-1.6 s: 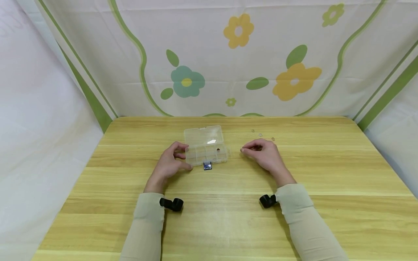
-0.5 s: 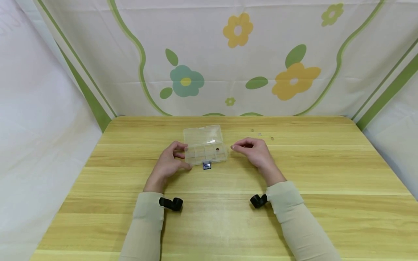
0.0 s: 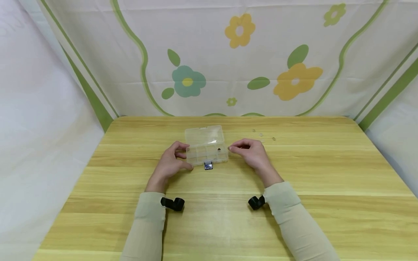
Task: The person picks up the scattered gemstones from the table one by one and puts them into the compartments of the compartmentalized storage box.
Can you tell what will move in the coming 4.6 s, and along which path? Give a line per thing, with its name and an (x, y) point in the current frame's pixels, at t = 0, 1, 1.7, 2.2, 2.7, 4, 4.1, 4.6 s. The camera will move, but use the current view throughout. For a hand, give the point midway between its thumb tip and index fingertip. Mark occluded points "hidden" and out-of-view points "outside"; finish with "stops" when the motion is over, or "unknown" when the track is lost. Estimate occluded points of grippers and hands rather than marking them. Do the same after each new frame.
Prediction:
small blue-green gemstone: (229, 149) (217, 147) (213, 149) (213, 149) hidden (210, 151) stops
right hand: (231, 148) (218, 146) (214, 148) (213, 148) (213, 148) (233, 140) (235, 140) (247, 138)

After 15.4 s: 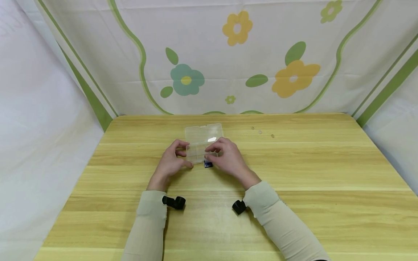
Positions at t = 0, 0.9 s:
right hand: (205, 155) (229, 140)

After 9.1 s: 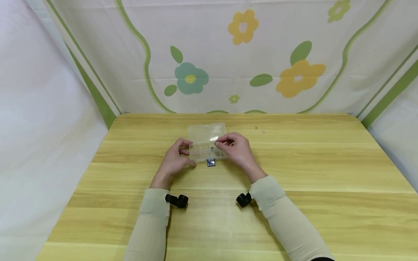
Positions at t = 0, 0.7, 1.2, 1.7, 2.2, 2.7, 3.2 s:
small amber gemstone: (216, 142) (206, 146) (206, 147) (206, 146) hidden hidden hidden
right hand: (215, 144) (206, 146) (206, 146) (206, 146) (208, 147) (212, 146) unknown

